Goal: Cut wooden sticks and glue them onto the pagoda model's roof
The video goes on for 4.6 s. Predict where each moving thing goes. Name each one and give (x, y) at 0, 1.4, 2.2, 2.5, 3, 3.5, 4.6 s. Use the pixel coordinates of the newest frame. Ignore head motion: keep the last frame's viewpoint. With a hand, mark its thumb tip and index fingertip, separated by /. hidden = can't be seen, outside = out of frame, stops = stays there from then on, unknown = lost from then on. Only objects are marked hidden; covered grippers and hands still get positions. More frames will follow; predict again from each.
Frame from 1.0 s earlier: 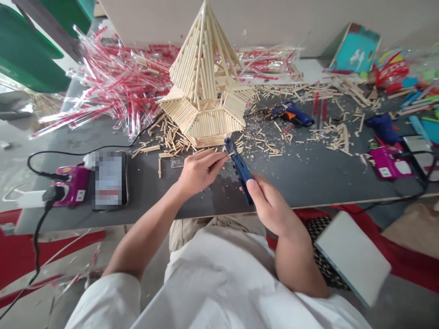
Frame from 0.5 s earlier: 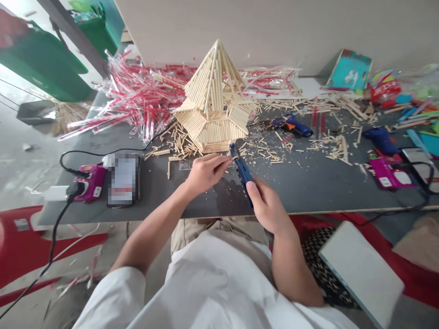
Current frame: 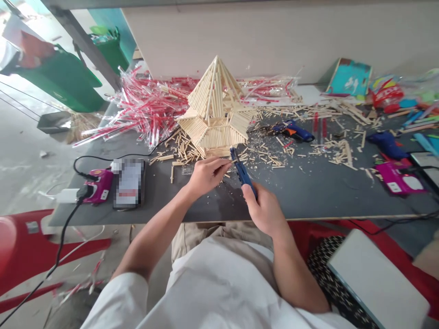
blue-handled cutter: (242, 172) (240, 170) (240, 172) (240, 172) (244, 179) (254, 179) (255, 184)
left hand: (229, 165)/(233, 164) (230, 166)/(229, 164) (230, 166)/(229, 167) (229, 167)/(227, 168) (227, 167)/(227, 169) (224, 164)/(231, 153) (233, 166)/(228, 170)
right hand: (244, 185)/(246, 197) (243, 184)/(244, 194) (243, 184)/(242, 195) (243, 184)/(243, 195) (246, 188)/(254, 200) (258, 189)/(272, 176) (231, 172)/(227, 166)

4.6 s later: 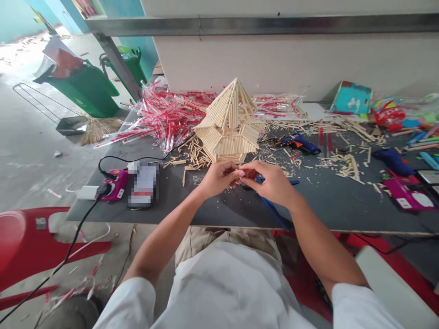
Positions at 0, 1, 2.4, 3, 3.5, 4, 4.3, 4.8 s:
blue hot glue gun: (302, 144) (295, 142) (284, 131) (291, 133) (291, 133) (291, 132) (303, 121) (287, 123)
left hand: (246, 172)/(240, 177) (215, 148)/(213, 153) (208, 143)/(204, 150) (262, 297)/(273, 321) (286, 297)/(300, 300) unknown
right hand: (243, 178)/(240, 172) (294, 143)/(306, 138) (268, 139)/(289, 136) (274, 139)/(287, 140) (272, 140)/(286, 138) (274, 139)/(290, 134) (282, 132)/(298, 129) (275, 134)/(286, 124)

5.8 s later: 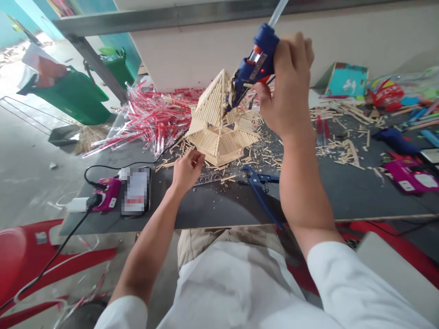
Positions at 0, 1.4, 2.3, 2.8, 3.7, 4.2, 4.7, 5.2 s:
blue hot glue gun: (255, 66) (255, 73) (258, 68) (258, 67) (256, 74) (257, 80) (254, 84) (265, 80)
right hand: (261, 88)/(258, 52) (262, 80)/(258, 62) (265, 82)/(271, 33) (265, 72)/(272, 32) (268, 80)/(268, 51) (265, 77)/(268, 45) (261, 81)/(261, 61) (266, 97)/(265, 72)

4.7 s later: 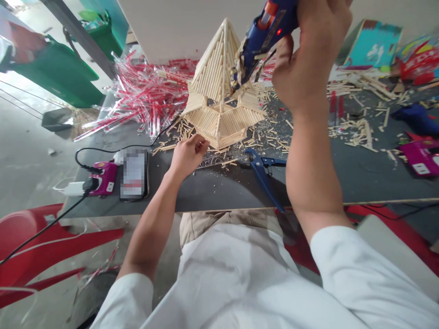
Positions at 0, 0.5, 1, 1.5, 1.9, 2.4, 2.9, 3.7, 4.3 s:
blue hot glue gun: (266, 32) (279, 30) (302, 91) (304, 103) hidden hidden hidden hidden hidden
short wooden stick: hidden hidden hidden (219, 122) (244, 53) (229, 58) (234, 77) (229, 80) (227, 85)
left hand: (207, 143)/(206, 146) (206, 142)/(205, 144) (207, 140)/(210, 139) (218, 125)/(218, 125) (249, 59)/(240, 71) (239, 58)/(231, 77) (206, 61)/(206, 68) (221, 63)/(218, 52) (217, 69)/(216, 55)
right hand: (276, 27)/outside (278, 58)/(280, 20) (298, 106)/(306, 102) (302, 71)/(303, 58) (241, 73)/(233, 54) (235, 68)/(226, 61) (241, 81)/(231, 74) (228, 90)/(227, 78) (233, 92)/(229, 85)

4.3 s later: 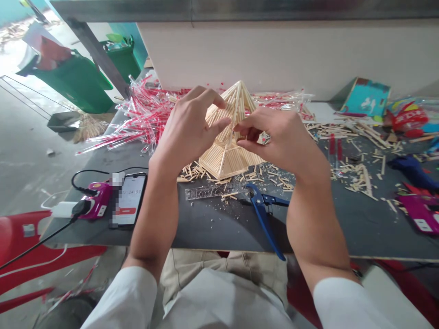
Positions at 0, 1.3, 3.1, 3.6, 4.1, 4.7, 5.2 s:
short wooden stick: (235, 135) (239, 135) (236, 134) (235, 133) (235, 132) (236, 133) (237, 126)
left hand: (227, 121)/(228, 109) (242, 133)/(230, 102) (246, 133)/(231, 102) (243, 137)/(233, 104) (243, 136)/(230, 102) (246, 137)/(232, 100) (234, 137)/(228, 101)
right hand: (241, 142)/(237, 135) (242, 149)/(240, 127) (239, 148)/(240, 128) (239, 144)/(239, 128) (237, 144)/(239, 127) (235, 144)/(240, 130) (239, 130)/(245, 131)

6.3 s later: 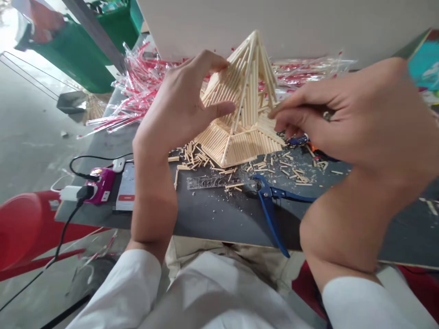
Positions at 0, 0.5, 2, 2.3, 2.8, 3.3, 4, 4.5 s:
short wooden stick offcut: (235, 186) hidden hidden (247, 181) (254, 170) (239, 162) (238, 133) (237, 132)
right hand: (280, 111)/(275, 125) (214, 206)/(217, 208) (249, 185)/(243, 191) (253, 185)/(252, 189) (271, 177)/(257, 162) (249, 164)/(243, 157) (250, 111)/(255, 79) (236, 112)/(246, 82)

